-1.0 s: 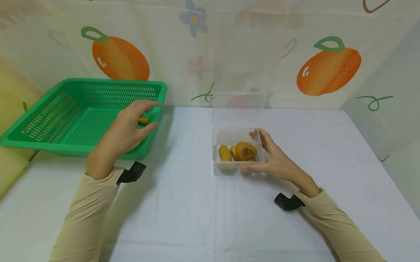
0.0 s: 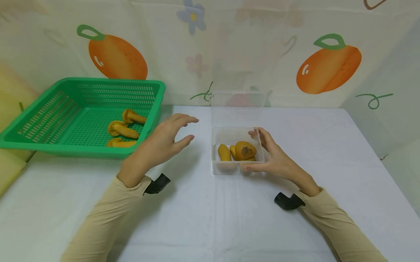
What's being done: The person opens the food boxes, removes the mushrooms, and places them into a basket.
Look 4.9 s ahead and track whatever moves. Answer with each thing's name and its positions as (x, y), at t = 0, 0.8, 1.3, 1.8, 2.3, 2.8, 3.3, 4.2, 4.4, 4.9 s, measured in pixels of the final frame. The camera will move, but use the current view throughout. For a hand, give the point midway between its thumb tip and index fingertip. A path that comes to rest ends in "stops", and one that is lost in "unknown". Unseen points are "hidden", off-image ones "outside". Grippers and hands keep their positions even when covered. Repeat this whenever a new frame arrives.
yellow-brown mushroom: (245, 151) (245, 151) (245, 151) (245, 150) (238, 145) (223, 138) (214, 137) (204, 137) (195, 135) (161, 117)
left hand: (192, 130) (234, 145) (245, 152) (245, 152) (236, 145) (224, 139) (215, 139) (198, 139) (189, 137) (155, 120)

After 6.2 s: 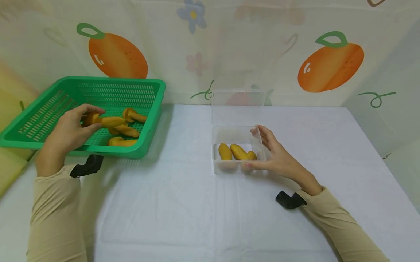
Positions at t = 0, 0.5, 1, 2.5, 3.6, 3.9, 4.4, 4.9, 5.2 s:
yellow-brown mushroom: (105, 122) (104, 132) stops
left hand: (101, 119) (103, 119) (122, 116) (183, 133) (224, 144) (229, 148) (228, 158) stops

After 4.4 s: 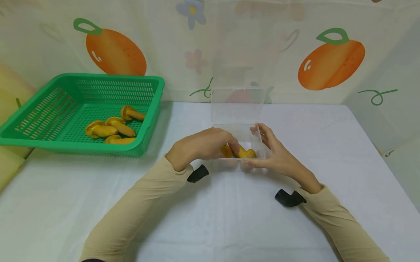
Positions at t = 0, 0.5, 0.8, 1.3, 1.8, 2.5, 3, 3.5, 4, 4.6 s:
yellow-brown mushroom: (226, 151) (227, 152) (226, 151) (231, 150) (231, 145) (230, 151) (229, 148) (219, 146) (214, 147) (201, 139)
left hand: (227, 157) (225, 158) (226, 159) (225, 152) (223, 145) (226, 153) (224, 153) (218, 146) (210, 153) (199, 142)

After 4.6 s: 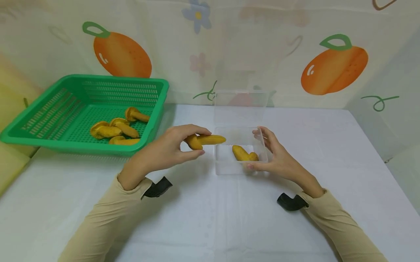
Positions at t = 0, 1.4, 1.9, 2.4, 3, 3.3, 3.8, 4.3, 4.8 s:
yellow-brown mushroom: (205, 140) (136, 112) (133, 130) stops
left hand: (202, 144) (136, 115) (139, 119) (149, 116) (178, 126) (193, 134) (218, 144) (236, 146) (246, 151)

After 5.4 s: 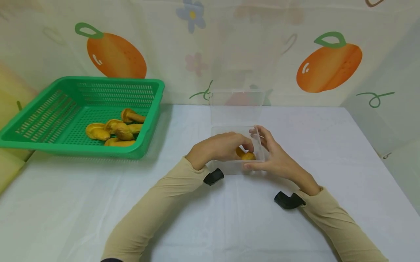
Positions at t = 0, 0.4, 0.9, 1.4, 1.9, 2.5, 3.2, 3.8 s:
yellow-brown mushroom: (245, 154) (244, 155) (245, 152) (240, 147) (225, 137) (187, 116) (138, 102) (134, 120)
left hand: (244, 158) (244, 159) (246, 157) (239, 147) (225, 139) (188, 118) (142, 104) (132, 107)

